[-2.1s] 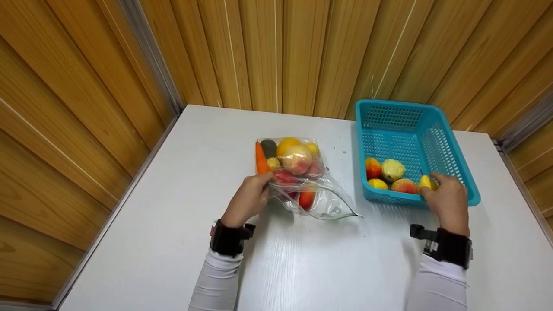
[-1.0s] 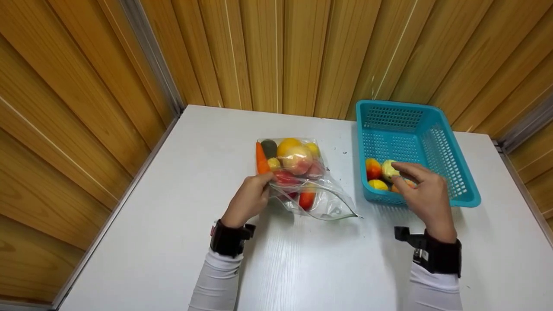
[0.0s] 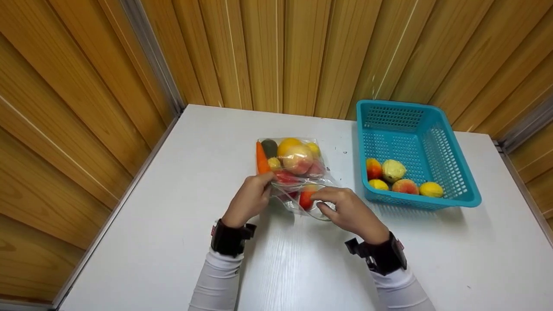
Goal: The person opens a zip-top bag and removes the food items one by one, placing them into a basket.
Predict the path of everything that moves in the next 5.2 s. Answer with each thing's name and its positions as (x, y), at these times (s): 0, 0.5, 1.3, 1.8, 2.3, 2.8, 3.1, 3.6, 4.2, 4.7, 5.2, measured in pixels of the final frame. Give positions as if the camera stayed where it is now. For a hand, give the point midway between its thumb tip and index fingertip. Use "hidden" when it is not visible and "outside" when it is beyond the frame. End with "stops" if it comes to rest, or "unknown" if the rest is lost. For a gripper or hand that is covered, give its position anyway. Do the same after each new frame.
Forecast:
red-orange chili pepper: (307, 197) (306, 201) (306, 200) (308, 202) (308, 197) (313, 198) (311, 200) (310, 203) (314, 203) (319, 199) (338, 189)
right hand: (318, 205) (307, 207) (305, 200) (308, 203) (309, 195) (315, 200) (315, 202) (314, 206) (322, 206) (329, 201) (352, 192)

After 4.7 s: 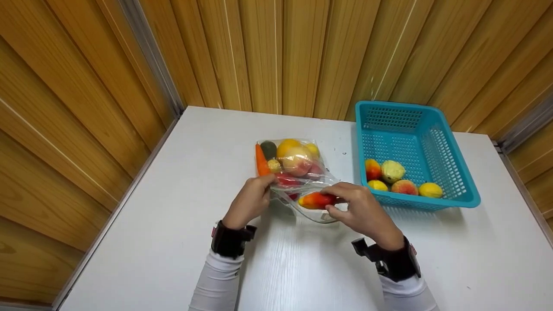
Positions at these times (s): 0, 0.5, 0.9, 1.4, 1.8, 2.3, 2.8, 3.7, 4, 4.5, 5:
red-orange chili pepper: (318, 200) (337, 190) (371, 176) (421, 167) (424, 167) (426, 172) (418, 178) (409, 173) stops
right hand: (328, 202) (351, 193) (384, 180) (433, 171) (437, 171) (438, 174) (431, 177) (415, 168) (387, 173) (337, 202) (315, 206)

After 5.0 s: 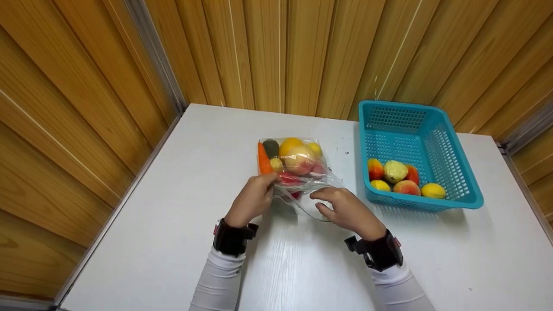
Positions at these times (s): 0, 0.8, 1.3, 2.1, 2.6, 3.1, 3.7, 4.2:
red bell pepper: (290, 184) (290, 184) (288, 184) (292, 190) (294, 194) (301, 194) (303, 199) (303, 200)
right hand: (317, 205) (301, 192) (291, 193) (292, 193) (296, 190) (301, 190) (309, 191) (306, 193)

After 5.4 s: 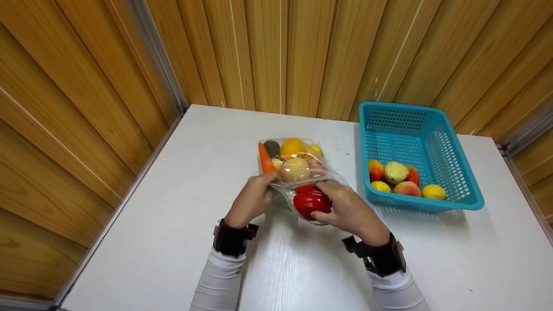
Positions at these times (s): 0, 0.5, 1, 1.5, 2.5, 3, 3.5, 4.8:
red bell pepper: (311, 201) (326, 200) (340, 192) (363, 180) (438, 172) (438, 174) (420, 164) (420, 164)
right hand: (316, 202) (331, 199) (347, 193) (372, 179) (450, 170) (449, 174) (448, 174) (373, 180)

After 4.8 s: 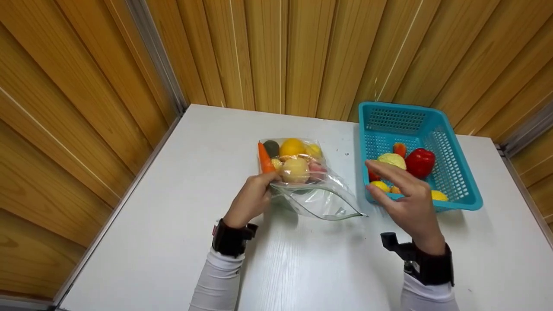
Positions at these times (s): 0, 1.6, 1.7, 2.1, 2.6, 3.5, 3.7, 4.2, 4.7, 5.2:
pink peach: (316, 170) (316, 170) (316, 170) hidden hidden (314, 176) (315, 179) (314, 193) (312, 196) (314, 198)
right hand: (373, 180) (320, 189) (319, 188) (316, 175) (315, 171) (310, 174) (312, 180) (313, 192) (315, 195) (316, 199)

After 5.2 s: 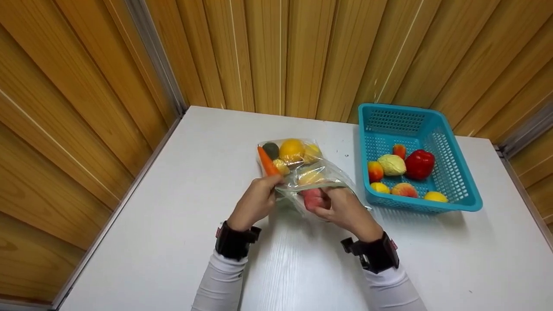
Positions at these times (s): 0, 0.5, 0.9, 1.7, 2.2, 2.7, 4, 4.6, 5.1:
pink peach: (314, 200) (317, 201) (322, 202) (346, 198) (386, 179) (400, 175) (392, 174) stops
right hand: (316, 200) (322, 206) (325, 209) (349, 200) (392, 178) (406, 173) (364, 187) (328, 207) (317, 204)

